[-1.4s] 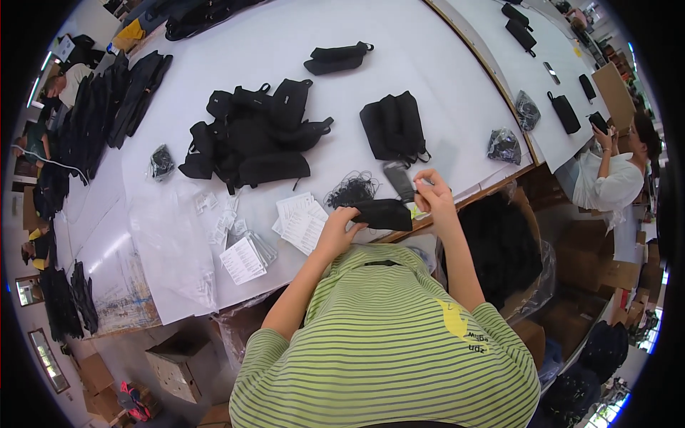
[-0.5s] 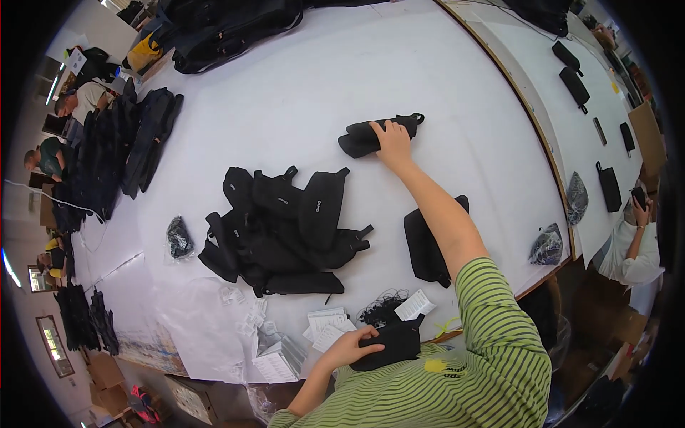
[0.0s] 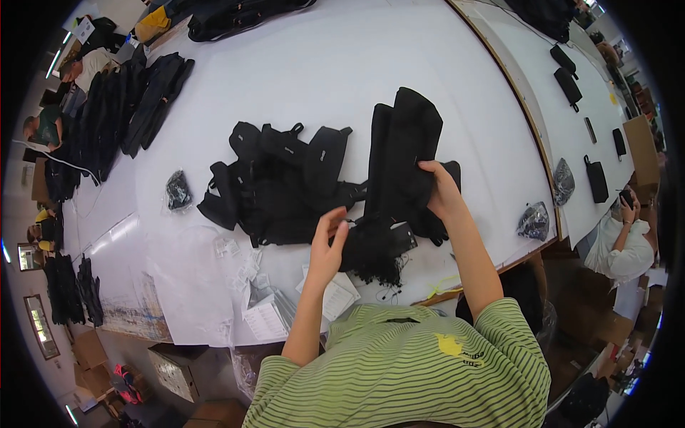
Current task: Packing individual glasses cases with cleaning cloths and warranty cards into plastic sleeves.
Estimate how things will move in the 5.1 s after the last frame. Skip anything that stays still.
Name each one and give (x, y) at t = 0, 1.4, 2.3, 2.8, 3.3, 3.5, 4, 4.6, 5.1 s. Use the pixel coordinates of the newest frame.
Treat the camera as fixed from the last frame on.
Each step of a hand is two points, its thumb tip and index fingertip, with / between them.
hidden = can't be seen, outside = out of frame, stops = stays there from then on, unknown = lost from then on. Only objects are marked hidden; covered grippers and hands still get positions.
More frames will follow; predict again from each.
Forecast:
black zippered glasses case: (413, 144) (325, 324) (337, 323) (377, 327) (387, 323) (388, 310) (364, 294) (363, 279) (358, 293)
black zippered glasses case: (382, 150) (416, 289) (397, 300) (407, 320) (402, 335) (408, 331) (390, 328) (385, 335) (385, 335)
left hand: (350, 226)/(346, 212) (335, 293)/(348, 298) (324, 322)/(333, 306) (359, 322)/(374, 321) (368, 339)/(388, 321) (364, 354)/(385, 338) (347, 296)/(347, 279) (337, 284)/(321, 257) (340, 275)/(319, 252)
right hand: (419, 162)/(403, 159) (432, 264)/(413, 264) (429, 276)/(406, 280) (410, 292)/(390, 283) (395, 297)/(389, 280) (403, 286)/(393, 273) (390, 283)/(395, 245) (373, 304)/(374, 280) (379, 305)/(372, 281)

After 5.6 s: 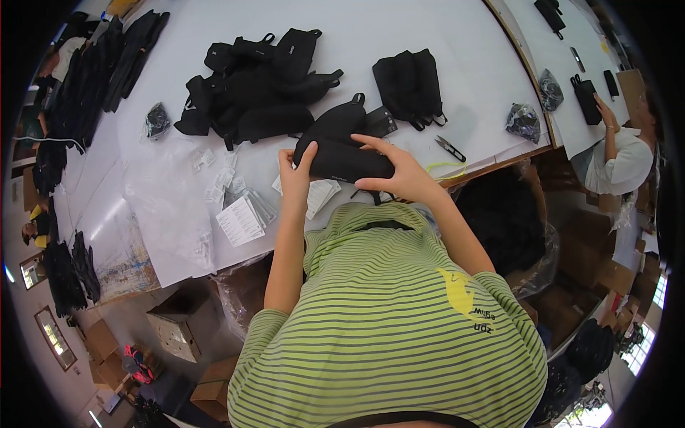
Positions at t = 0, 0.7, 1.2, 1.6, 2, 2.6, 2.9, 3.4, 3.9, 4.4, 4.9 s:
black zippered glasses case: (345, 160) (439, 79) stops
black zippered glasses case: (359, 173) (357, 161) (367, 161) (371, 181) (371, 209) (366, 216) (367, 197) (340, 170) (349, 170) (483, 68) (457, 79)
left hand: (312, 143)/(303, 150) (345, 167)/(331, 173) (353, 158)/(345, 163) (352, 146)/(339, 137) (312, 153)/(310, 168) (303, 178)/(306, 173) (305, 202)/(297, 162) (294, 163)/(298, 152) (291, 159)/(315, 155) (312, 198)/(285, 178) (304, 191)/(286, 180)
right hand: (363, 178)/(357, 145) (436, 84)/(446, 75) (395, 123)/(400, 109) (372, 152)/(368, 151) (383, 165)/(372, 177) (412, 192)/(395, 170) (414, 171)/(402, 166) (429, 144)/(422, 118) (385, 193)/(375, 158) (467, 85)/(481, 82) (424, 118)/(422, 109)

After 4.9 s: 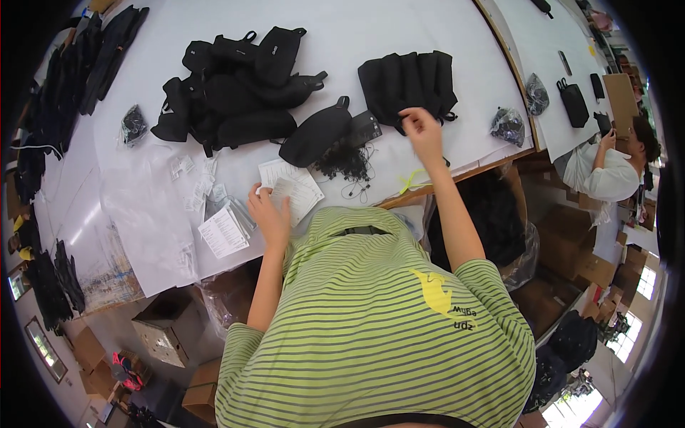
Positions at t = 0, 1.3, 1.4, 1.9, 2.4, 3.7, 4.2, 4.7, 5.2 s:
black zippered glasses case: (257, 127) (257, 127) (257, 127) (257, 127) (257, 127) (296, 135) (293, 164) (287, 182) (297, 193)
black and white hang tag: (283, 193) (325, 215) (319, 215) (315, 220) (329, 231) (370, 168) (359, 176) (347, 184) (334, 193)
left hand: (287, 198)/(268, 187) (334, 204)/(328, 198) (328, 206)/(321, 201) (326, 219)/(319, 214) (325, 203)/(326, 202) (293, 183)/(310, 171) (306, 196)/(300, 193) (304, 209)/(300, 204) (328, 212)/(327, 208)
right hand: (410, 123)/(408, 114) (347, 194)/(345, 173) (340, 201)/(338, 181) (336, 209)/(337, 199) (335, 210)/(338, 204) (384, 153)/(384, 155) (331, 188)/(333, 183) (322, 202)/(322, 197) (356, 190)/(354, 184)

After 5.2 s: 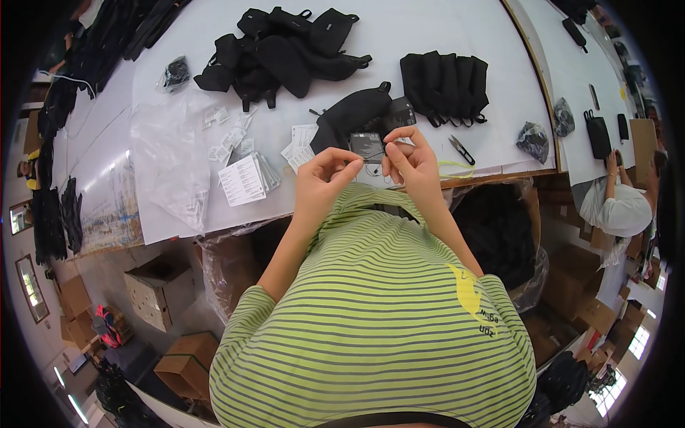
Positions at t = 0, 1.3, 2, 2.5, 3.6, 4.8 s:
black zippered glasses case: (330, 140) (352, 169) (373, 180) (378, 189) (337, 191) (377, 193)
black and white hang tag: (366, 147) (384, 139) (426, 125) (450, 148) (462, 168) hidden
left hand: (357, 164)/(356, 161) (344, 162)/(349, 146) (355, 181)/(351, 166) (361, 194)/(358, 183) (321, 193)/(318, 185) (363, 202)/(361, 191)
right hand: (387, 146)/(386, 143) (389, 145)/(383, 141) (483, 152)/(481, 145) (492, 167)/(493, 163) (462, 176)/(463, 166) (391, 196)/(401, 186)

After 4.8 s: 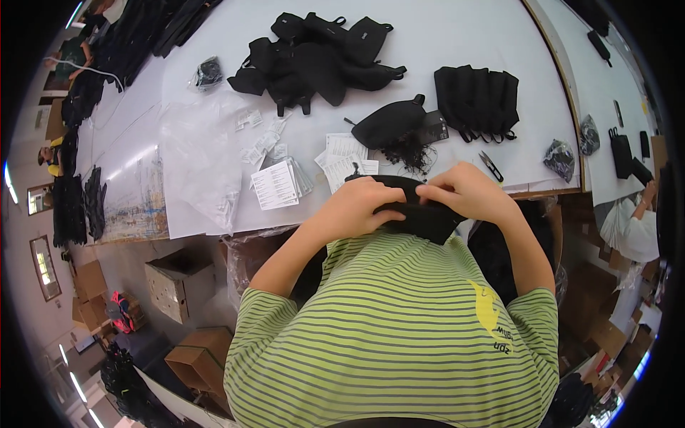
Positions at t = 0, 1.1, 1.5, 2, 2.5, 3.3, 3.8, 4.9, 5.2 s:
black zippered glasses case: (410, 208) (386, 131) (355, 132) (402, 162) (352, 135) (360, 161) (358, 162) (398, 128) (415, 141)
left hand: (395, 215)/(393, 204) (352, 134)/(324, 99) (363, 143)/(355, 126) (401, 162)/(399, 148) (345, 126)/(358, 121) (367, 169)/(361, 146) (363, 168)/(351, 145) (359, 125)/(348, 107) (378, 130)/(368, 122)
right hand: (423, 211)/(432, 202) (422, 179)/(431, 171) (436, 151)/(423, 147) (441, 133)/(447, 127) (403, 210)/(405, 197) (534, 60)/(508, 29) (626, 118)/(615, 65) (442, 158)/(445, 137) (457, 148)/(458, 136)

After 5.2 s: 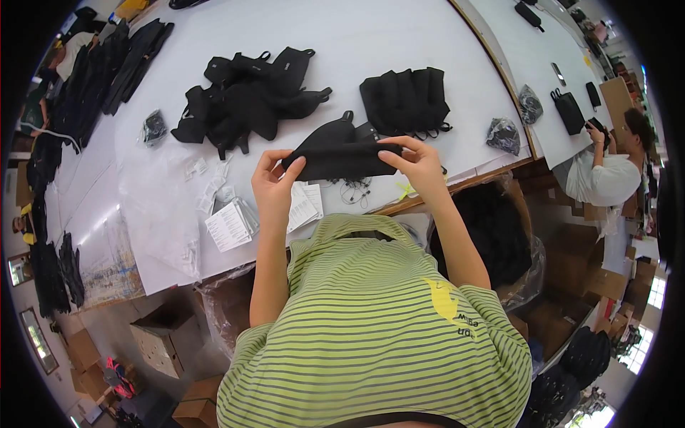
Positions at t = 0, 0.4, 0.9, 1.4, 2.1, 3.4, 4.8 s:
black zippered glasses case: (330, 133) (330, 133) (321, 135) (343, 143) (343, 193) (320, 245) (319, 250)
black zippered glasses case: (340, 160) (464, 79) (457, 103) stops
black and white hang tag: (366, 133) (366, 133) (366, 133) hidden hidden hidden (409, 219)
left hand: (303, 159)/(294, 153) (295, 210)/(272, 188) (314, 168)/(295, 145) (335, 158)/(334, 151) (332, 201)/(344, 182) (323, 235)/(327, 229) (307, 259)/(308, 242)
right hand: (383, 156)/(382, 145) (476, 99)/(473, 98) (466, 117)/(474, 120) (376, 139)/(376, 126) (374, 179)/(373, 167) (350, 224)/(351, 217) (407, 222)/(401, 201)

